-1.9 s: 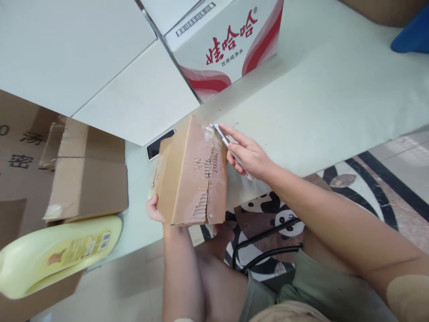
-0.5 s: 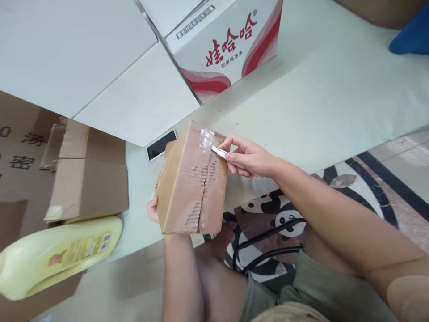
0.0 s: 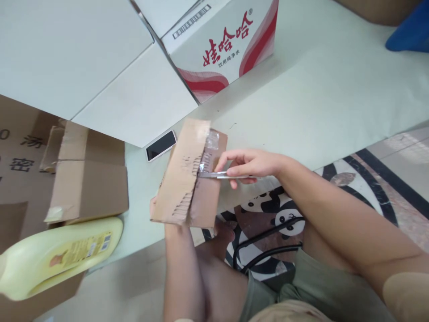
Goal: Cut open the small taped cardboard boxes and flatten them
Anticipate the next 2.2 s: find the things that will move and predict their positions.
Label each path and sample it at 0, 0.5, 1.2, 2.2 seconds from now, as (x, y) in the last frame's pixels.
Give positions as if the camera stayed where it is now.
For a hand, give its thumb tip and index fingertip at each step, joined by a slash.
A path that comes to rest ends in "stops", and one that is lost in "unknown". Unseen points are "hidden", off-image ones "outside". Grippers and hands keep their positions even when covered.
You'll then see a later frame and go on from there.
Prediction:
small taped cardboard box: hidden hidden (186, 169) (195, 156)
white utility knife: (225, 176) (240, 143) (244, 148) (244, 148)
right hand: (224, 177)/(219, 173) (235, 151)/(223, 141) (227, 175)/(213, 176) (218, 185)/(216, 169)

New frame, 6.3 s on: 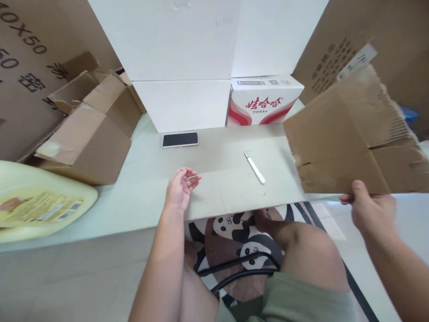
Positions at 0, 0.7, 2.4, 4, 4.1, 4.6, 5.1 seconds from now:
small taped cardboard box: (352, 139) (298, 108) stops
white utility knife: (255, 167) (255, 167) hidden (258, 165) (254, 165) (246, 170) (241, 173)
small taped cardboard box: (84, 146) (84, 146) (216, 185) (202, 156) (189, 148) (185, 147) (182, 148)
left hand: (187, 170)/(188, 172) (174, 174)/(177, 179) (171, 170)/(166, 159) (189, 167)/(196, 168) (182, 164)/(189, 162) (184, 163)/(187, 157) (183, 164)/(184, 157)
right hand: (346, 179)/(342, 191) (263, 133)/(260, 134) (231, 192)/(237, 173) (254, 170)/(250, 167) (257, 171)/(258, 171) (256, 174)/(252, 184) (251, 180)/(244, 185)

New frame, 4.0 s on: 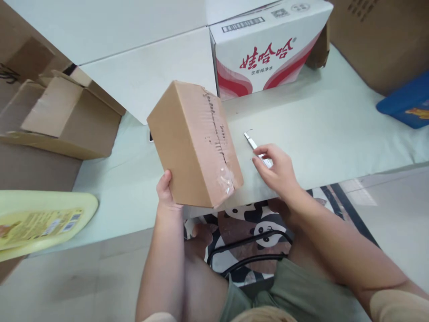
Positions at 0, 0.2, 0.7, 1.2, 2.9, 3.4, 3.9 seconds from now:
white utility knife: (258, 150) (256, 148) (238, 161) (232, 166) hidden hidden (290, 152)
small taped cardboard box: (194, 145) (177, 137) (174, 137) (170, 139) (207, 146) (241, 130) (237, 154)
left hand: (168, 168)/(182, 164) (158, 165)/(172, 158) (160, 165)/(167, 154) (158, 166)/(164, 155) (204, 174)/(204, 169) (218, 191)/(194, 159) (206, 187)/(201, 163)
right hand: (253, 158)/(248, 155) (260, 156)/(262, 154) (253, 165)/(251, 176) (248, 173)/(240, 179) (262, 167)/(231, 163) (251, 176)/(244, 159) (241, 200)/(233, 183)

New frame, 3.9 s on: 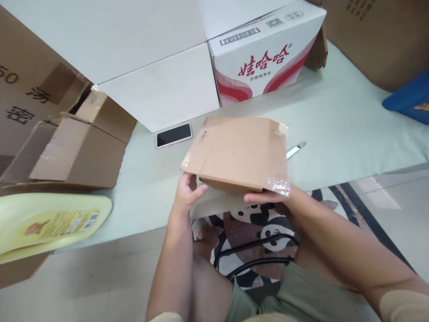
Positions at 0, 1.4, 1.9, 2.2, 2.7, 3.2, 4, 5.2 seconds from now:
small taped cardboard box: (238, 157) (206, 177) (206, 164) (227, 175) outside hidden hidden (334, 43)
small taped cardboard box: (77, 155) (77, 155) (77, 155) (77, 155) (77, 155) (77, 155) (105, 149) hidden
left hand: (208, 188)/(203, 166) (167, 168)/(178, 171) (162, 165)/(171, 169) unknown
right hand: (241, 200)/(234, 185) (252, 163)/(249, 167) (271, 161)/(255, 151) (284, 186)/(291, 189) outside (163, 159)/(161, 156) (103, 182)/(118, 178) (236, 188)/(225, 174)

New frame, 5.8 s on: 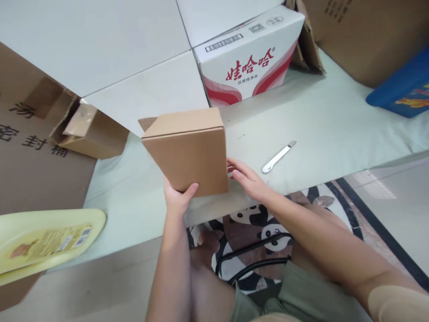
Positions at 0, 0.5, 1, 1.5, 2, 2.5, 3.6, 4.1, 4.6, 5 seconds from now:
white utility knife: (278, 157) (273, 151) (240, 161) (238, 173) (247, 174) (248, 174) (255, 158) stops
small taped cardboard box: (188, 152) (165, 152) (177, 153) (179, 152) (187, 151) (185, 152) (173, 144) (199, 150) (194, 145) (194, 147)
left hand: (191, 186)/(176, 170) (161, 179)/(166, 170) (177, 176)/(176, 167) (175, 173)/(174, 167) (176, 169)/(173, 166) (177, 175)/(171, 170) (149, 173)/(160, 165) (181, 168)/(190, 167) (159, 176)/(171, 173) (147, 178)/(155, 169)
right hand: (230, 169)/(220, 160) (269, 164)/(267, 155) (248, 169)/(235, 161) (250, 179)/(234, 172) (257, 179)/(242, 174) (255, 180)/(250, 183) (236, 183)/(229, 178) (223, 178)/(216, 162) (225, 163)/(225, 158) (231, 158)/(224, 161)

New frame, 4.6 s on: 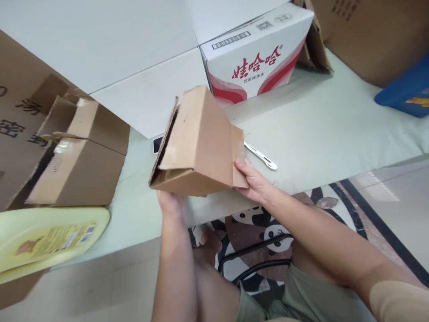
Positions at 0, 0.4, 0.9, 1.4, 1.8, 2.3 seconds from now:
small taped cardboard box: (199, 143) (199, 145) (208, 141) (218, 147) (229, 147) (229, 148)
left hand: (166, 172)/(176, 170) (154, 174)/(161, 166) (201, 181)/(176, 157) (213, 188)/(187, 155) (224, 192)/(199, 155) (226, 187)/(205, 158)
right hand: (232, 161)/(231, 156) (237, 156)/(230, 159) (232, 165)/(223, 167) (231, 170)/(224, 176) (237, 166)/(229, 176) (236, 169)/(219, 179)

